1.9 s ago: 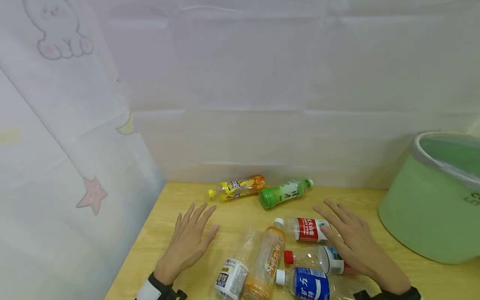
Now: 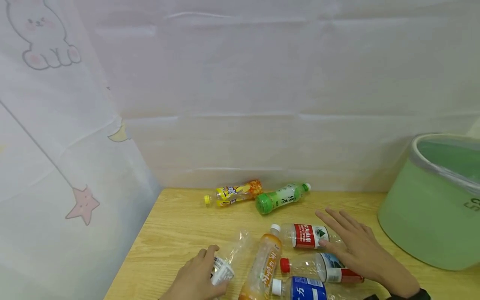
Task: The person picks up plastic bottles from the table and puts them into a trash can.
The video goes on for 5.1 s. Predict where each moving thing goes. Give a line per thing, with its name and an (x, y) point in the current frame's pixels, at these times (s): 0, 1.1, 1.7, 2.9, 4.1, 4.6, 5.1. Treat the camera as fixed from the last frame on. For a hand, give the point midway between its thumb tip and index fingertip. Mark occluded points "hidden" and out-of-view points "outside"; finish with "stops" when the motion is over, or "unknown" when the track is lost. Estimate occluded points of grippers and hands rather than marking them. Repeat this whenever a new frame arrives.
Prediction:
clear bottle with white label: (227, 262) (277, 233) (278, 234) hidden hidden hidden hidden
left hand: (230, 267) (279, 232) (277, 234) (214, 236) (213, 235) (212, 232) (225, 229)
right hand: (323, 227) (298, 231) (302, 234) unknown

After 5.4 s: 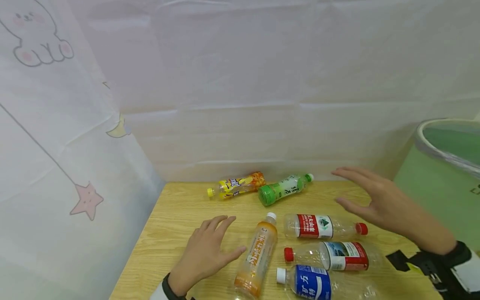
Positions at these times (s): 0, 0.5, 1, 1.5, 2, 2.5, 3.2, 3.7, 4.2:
orange-label bottle with white cap: (257, 255) (260, 252) (256, 246) (256, 222) (278, 232) (282, 235) (294, 219) (321, 190) hidden
left hand: (246, 234) (263, 265) (249, 259) (246, 236) (268, 241) (270, 243) (255, 233) (271, 238) unknown
right hand: (342, 187) (319, 216) (310, 229) (311, 223) (301, 229) (302, 234) (318, 220) (346, 197) unknown

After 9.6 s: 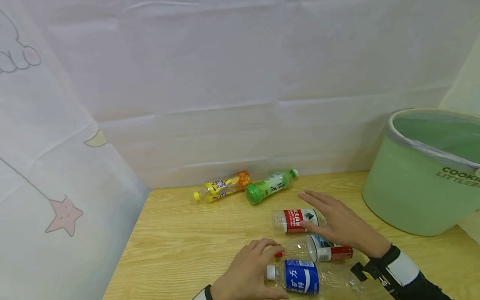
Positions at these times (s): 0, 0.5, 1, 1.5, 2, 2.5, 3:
blue-label bottle with white cap: (314, 277) (316, 282) (315, 283) (307, 267) (291, 238) (287, 228) (288, 225)
left hand: (292, 272) (302, 283) (301, 284) (292, 268) (277, 242) (273, 233) (271, 229)
right hand: (306, 210) (305, 211) (306, 212) (307, 212) (306, 215) (305, 228) (307, 225)

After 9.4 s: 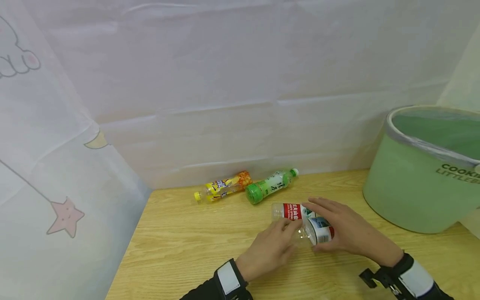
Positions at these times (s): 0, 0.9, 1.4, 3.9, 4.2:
red-capped water bottle with landscape label: (314, 230) (313, 221) (332, 198) hidden (431, 140)
left hand: (306, 237) (289, 228) (283, 222) (369, 214) unknown
right hand: (312, 227) (319, 224) (343, 200) unknown

